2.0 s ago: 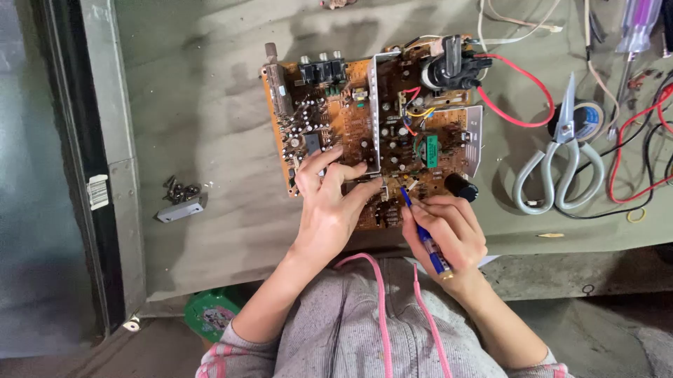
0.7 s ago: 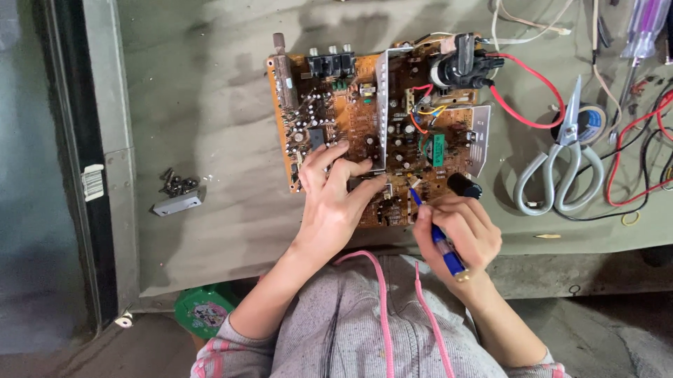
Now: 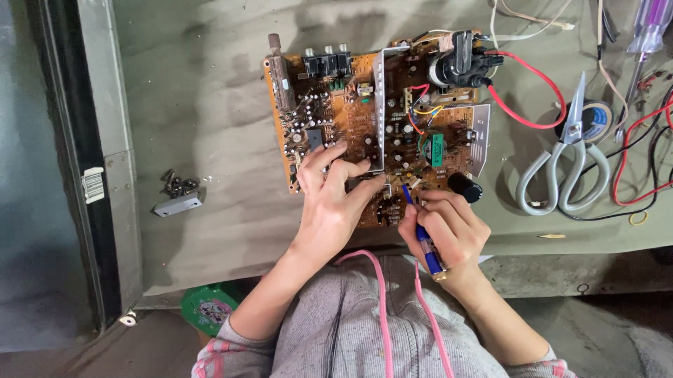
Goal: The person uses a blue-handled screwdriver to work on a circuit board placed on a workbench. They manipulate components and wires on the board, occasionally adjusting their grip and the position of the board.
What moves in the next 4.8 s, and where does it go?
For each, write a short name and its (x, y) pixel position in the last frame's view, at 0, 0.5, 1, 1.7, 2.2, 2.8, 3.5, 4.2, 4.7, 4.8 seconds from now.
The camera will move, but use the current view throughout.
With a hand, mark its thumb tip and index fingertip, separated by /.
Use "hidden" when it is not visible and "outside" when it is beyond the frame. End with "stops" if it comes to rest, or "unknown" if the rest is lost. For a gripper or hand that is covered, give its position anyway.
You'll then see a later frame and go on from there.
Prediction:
blue-handled screwdriver: (422, 232) (426, 238) (423, 236) (444, 240) (440, 233) (433, 234) (443, 237) (437, 233) (457, 250) (455, 246)
left hand: (377, 183)/(380, 184) (378, 185)/(381, 186) (379, 182)/(382, 184) (383, 183)/(381, 185) (382, 183)/(382, 183) (382, 182)/(383, 183) (379, 188)/(380, 175) (384, 192)/(391, 186) (401, 217)/(403, 200) (412, 221)/(413, 201)
right hand: (413, 204)/(419, 220) (417, 214)/(420, 223) (410, 212)/(412, 219) (425, 213)/(430, 223) (424, 208)/(430, 221) (422, 205)/(426, 219) (425, 221)/(438, 225) (420, 212)/(429, 221) (446, 224)/(452, 237) (443, 221)/(450, 233)

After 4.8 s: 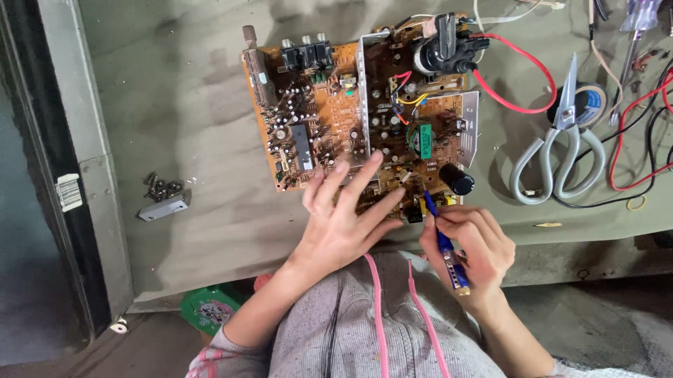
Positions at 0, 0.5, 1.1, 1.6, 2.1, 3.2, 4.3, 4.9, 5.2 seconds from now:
blue-handled screwdriver: (444, 240) (455, 243) (463, 242) (461, 242) (464, 241) (472, 239) (476, 238) (465, 237) (458, 237)
left hand: (400, 215)/(400, 195) (416, 192)/(420, 175) (424, 186)/(429, 180) (420, 189)/(431, 184) (424, 184)/(427, 182) (432, 164)/(427, 183) (439, 172)/(433, 180) stops
right hand: (431, 215)/(438, 227) (439, 215)/(447, 229) (449, 217)/(459, 227) (447, 217)/(456, 226) (451, 215)/(459, 226) (454, 211)/(469, 225) (459, 212)/(473, 225) (458, 209)/(467, 233) (454, 212)/(458, 236)

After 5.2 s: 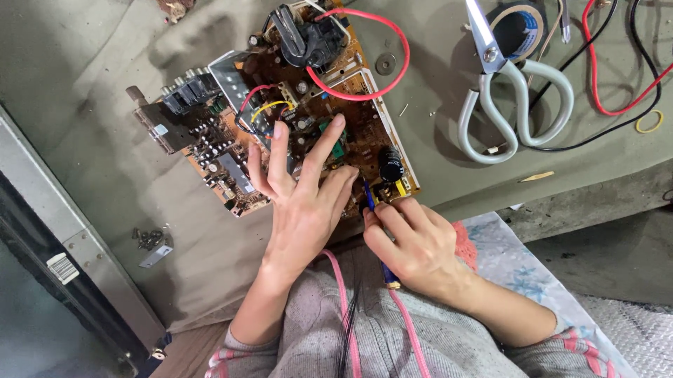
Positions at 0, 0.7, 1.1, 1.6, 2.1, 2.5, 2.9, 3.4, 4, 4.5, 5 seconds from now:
blue-handled screwdriver: (380, 233) (384, 235) (386, 230) (394, 236) (386, 230) (392, 229) (392, 232) (391, 232) (412, 222) (408, 223) (415, 218)
left hand: (350, 170)/(348, 175) (354, 169)/(349, 174) (350, 170)/(353, 174) (345, 168)/(354, 166) (347, 165)/(349, 170) (354, 161)/(347, 175) (344, 153)/(343, 175) (343, 155)/(342, 183) (355, 168)/(345, 179) (357, 165)/(345, 178) (345, 174)/(345, 183)
right hand: (369, 207)/(381, 231) (369, 208)/(385, 229) (374, 205)/(381, 219) (377, 213)/(390, 224) (370, 206)/(383, 215) (377, 205)/(389, 212) (377, 207)/(390, 217) (373, 206)/(388, 219) (384, 197)/(401, 209) (380, 198)/(396, 207) (384, 195)/(406, 212)

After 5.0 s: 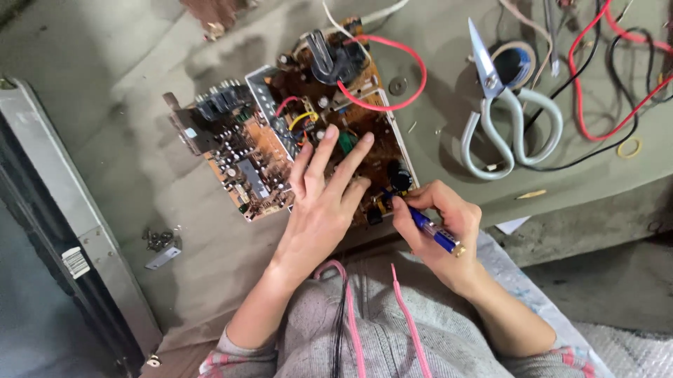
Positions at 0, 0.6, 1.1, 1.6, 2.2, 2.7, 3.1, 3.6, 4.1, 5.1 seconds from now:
blue-handled screwdriver: (424, 222) (418, 224) (425, 237) (437, 278) (402, 254) (364, 221) (365, 217) (364, 217) (367, 214) (409, 256)
left hand: (361, 179)/(360, 187) (356, 180)/(358, 188) (358, 191)/(358, 191) (290, 214)/(297, 216) (337, 252)/(302, 210) (337, 246)/(298, 198) (335, 243)/(297, 196) (335, 243)/(296, 197) (335, 245)/(297, 197) (355, 201)/(344, 203)
right hand: (395, 200)/(415, 216) (392, 203)/(408, 217) (394, 213)/(412, 229) (414, 252)/(428, 258) (411, 213)/(362, 209) (348, 186)/(338, 195) (351, 183)/(346, 190) (350, 182)/(353, 192) (363, 195)/(348, 191) (394, 250)/(387, 234)

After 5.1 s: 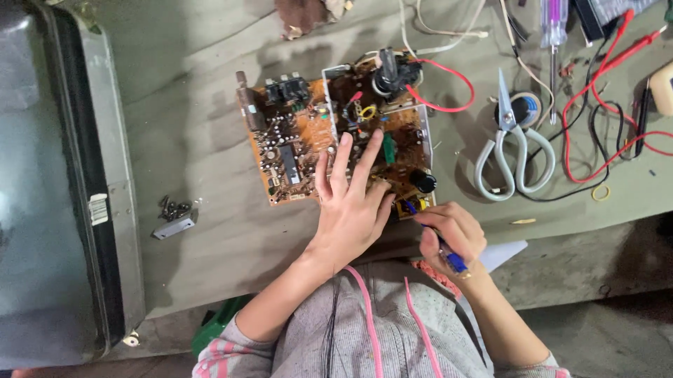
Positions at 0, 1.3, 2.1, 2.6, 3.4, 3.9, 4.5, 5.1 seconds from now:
blue-handled screwdriver: (435, 239) (444, 243) (411, 178) (368, 155) (396, 169) (409, 157) (417, 150) (478, 161)
left hand: (392, 189)/(384, 188) (393, 189)/(387, 186) (308, 194)/(309, 190) (333, 118)/(341, 105) (362, 133)/(360, 117) (371, 131)/(359, 114) (366, 158)/(358, 128) (342, 105)/(334, 54)
right hand: (424, 232)/(416, 221) (430, 234)/(420, 220) (385, 149)/(377, 139) (344, 125)/(335, 131) (374, 145)/(363, 137) (377, 145)/(382, 142) (386, 140)/(388, 147) (458, 146)/(454, 146)

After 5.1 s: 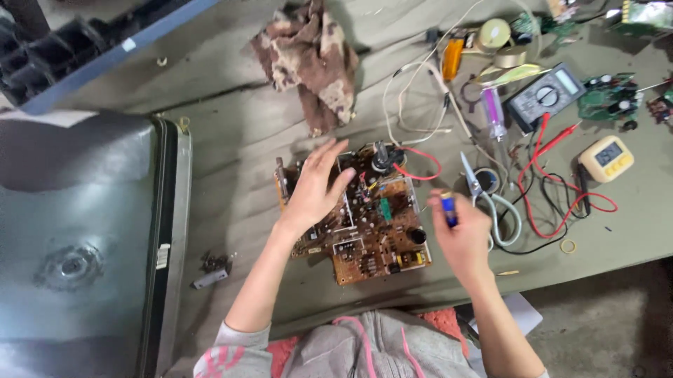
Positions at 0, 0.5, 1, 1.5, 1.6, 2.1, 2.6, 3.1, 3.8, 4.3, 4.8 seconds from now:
blue-handled screwdriver: (449, 210) (421, 241) (418, 277) (371, 268) (346, 282) (308, 192) (366, 172) (396, 177) (299, 254) (286, 242) (289, 241)
brown circuit board with attached wires: (351, 215) (346, 223) (333, 247) (331, 243) (318, 250) (324, 223) (353, 231) stops
left hand: (351, 173)/(345, 142) (334, 175)/(345, 162) (289, 238)/(295, 219) (220, 296)/(211, 231) (193, 309)/(189, 213) (199, 203)/(218, 189) (272, 196)/(263, 186) (263, 221)/(266, 208) (266, 226)/(270, 218) (277, 242)/(282, 213) (271, 252)/(286, 213)
right hand: (433, 199)/(431, 200) (405, 240)/(420, 238) (402, 258)/(411, 245) (353, 233)/(338, 223) (345, 237)/(310, 231) (304, 191)/(278, 161) (347, 181)/(347, 166) (377, 168)/(368, 161) (288, 247)/(296, 249) (278, 231)/(284, 236) (282, 231)/(288, 236)

